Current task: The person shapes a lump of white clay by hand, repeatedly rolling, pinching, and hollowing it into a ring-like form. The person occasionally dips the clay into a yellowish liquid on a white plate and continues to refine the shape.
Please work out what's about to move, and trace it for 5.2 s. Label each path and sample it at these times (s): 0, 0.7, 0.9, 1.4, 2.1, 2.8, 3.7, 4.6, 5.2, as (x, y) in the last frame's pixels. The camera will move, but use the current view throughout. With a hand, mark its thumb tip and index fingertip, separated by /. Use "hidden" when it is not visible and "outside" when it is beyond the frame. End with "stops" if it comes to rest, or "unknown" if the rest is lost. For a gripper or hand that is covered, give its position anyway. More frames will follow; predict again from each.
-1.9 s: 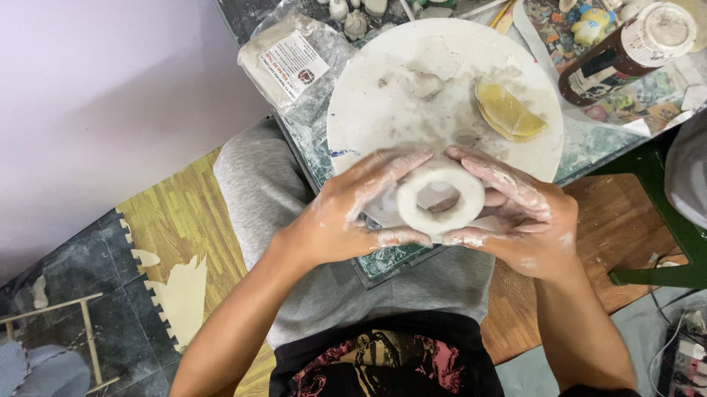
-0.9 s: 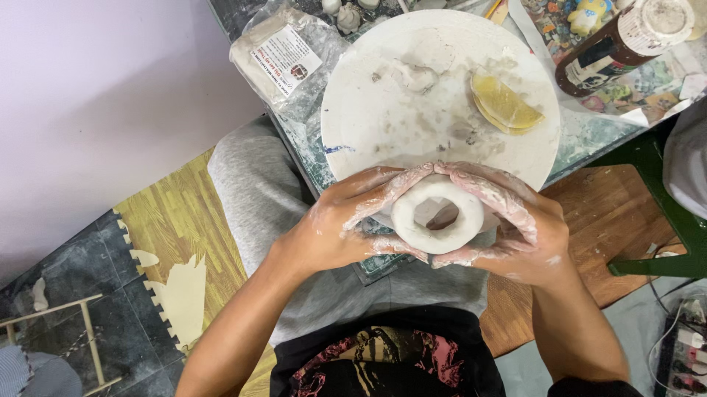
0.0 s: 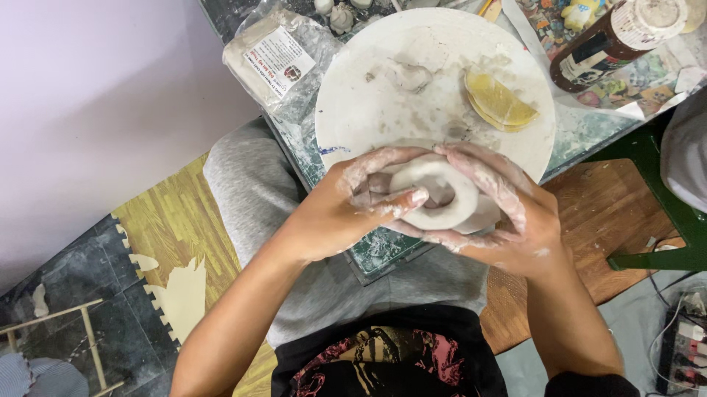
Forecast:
white clay ring / coil: (434, 193) (434, 198) (435, 198) (433, 192) (426, 172) (418, 159) (530, 123) (418, 191) (291, 14)
curved white clay piece: hidden hidden hidden hidden hidden hidden (375, 107) (393, 84) (393, 84)
folded yellow sponge: (498, 100) (498, 100) (498, 100) (498, 100) (498, 100) (498, 100) (498, 100) (498, 100) (440, 13)
left hand: (419, 200)/(430, 153) (428, 193)/(436, 162) (429, 194)/(436, 168) (422, 187)/(429, 162) (411, 170)/(422, 142) (427, 161)/(434, 146) (392, 116)/(387, 78) (404, 181)/(406, 146) (301, 17)/outside
right hand: (430, 234)/(458, 153) (421, 232)/(453, 168) (423, 232)/(456, 172) (425, 218)/(453, 155) (446, 208)/(453, 142) (441, 173)/(450, 139) (535, 138)/(528, 87) (437, 219)/(433, 136) (452, 46)/(447, 2)

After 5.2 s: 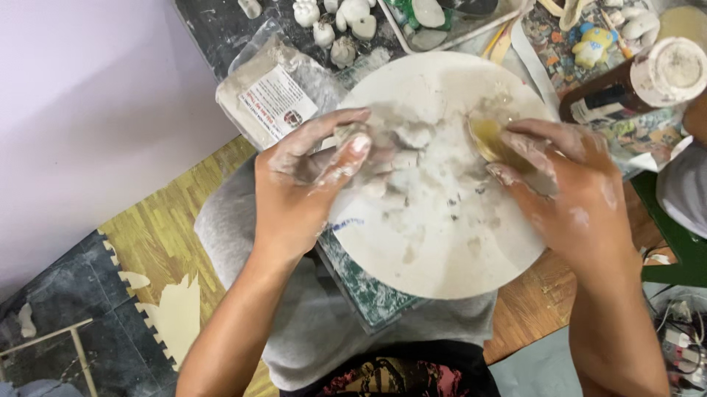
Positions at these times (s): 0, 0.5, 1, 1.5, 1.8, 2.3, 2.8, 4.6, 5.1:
white clay ring / coil: (351, 141) (388, 25) outside (333, 8) (332, 2) (328, 2) outside (334, 15) (365, 26)
folded yellow sponge: (499, 141) (466, 49) outside outside outside outside hidden hidden (540, 138)
left hand: (362, 148)/(364, 115) (409, 41)/(406, 2) (346, 5)/outside (340, 15)/(336, 1) (339, 10)/outside (332, 8)/outside (330, 2)/outside (340, 19)/(335, 1) (365, 40)/(366, 16)
right hand: (504, 168)/(508, 132) (499, 33)/(488, 9) outside outside outside outside outside unknown

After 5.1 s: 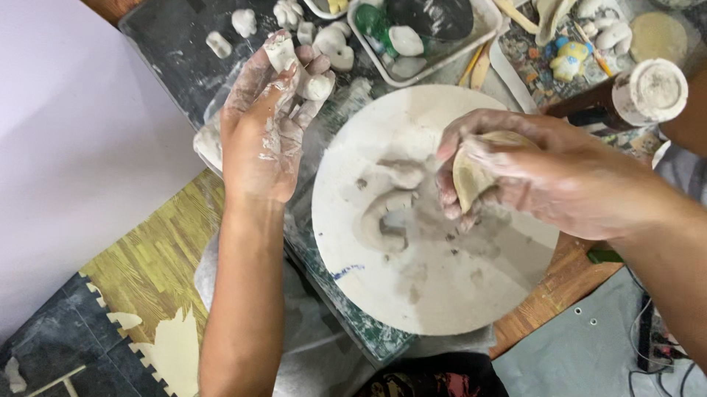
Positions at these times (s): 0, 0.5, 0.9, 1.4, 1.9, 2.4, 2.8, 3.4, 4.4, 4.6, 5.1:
white clay ring / coil: (285, 57) (323, 79) (338, 86) (399, 158) (463, 194) (456, 193) (443, 202) (447, 203) (452, 206) (435, 202) (442, 205)
folded yellow sponge: (481, 168) (457, 164) (443, 178) (505, 170) (452, 147) (465, 155) (467, 161) stops
left hand: (287, 76)/(285, 43) (325, 97)/(321, 59) (346, 114)/(340, 65) (394, 169)/(396, 128) (423, 217)/(449, 184) (431, 221)/(442, 186) (419, 218)/(456, 179) (431, 231)/(452, 177) (425, 229)/(451, 177) (431, 232)/(436, 172) (400, 219)/(426, 193)
right hand: (486, 139)/(457, 165) (445, 156)/(456, 190) (439, 184)/(442, 207) (519, 147)/(477, 162) (481, 157)/(480, 148) (503, 191)/(498, 175) (479, 205)/(484, 197) (473, 242)/(479, 217) (472, 230)/(488, 212) (467, 211)/(471, 188) (471, 240)/(467, 207)

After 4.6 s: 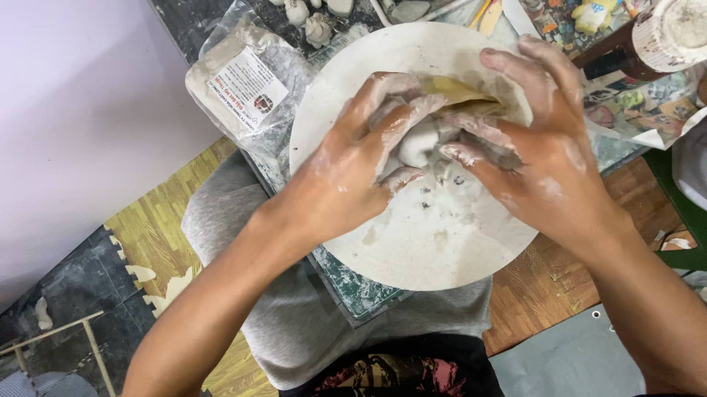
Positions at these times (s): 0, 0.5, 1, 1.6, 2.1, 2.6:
white clay ring / coil: (422, 142) (431, 148) (436, 171) (425, 174) (423, 152) (425, 152)
left hand: (416, 173)/(422, 107) (388, 164)/(414, 134) (380, 185)/(417, 152) (388, 186)/(404, 150) (381, 173)/(410, 148) (400, 177)/(414, 157)
right hand: (458, 157)/(460, 127) (461, 188)/(455, 147) (457, 207)/(452, 159) (463, 201)/(466, 162) (462, 189)/(460, 163) (465, 189)/(460, 162)

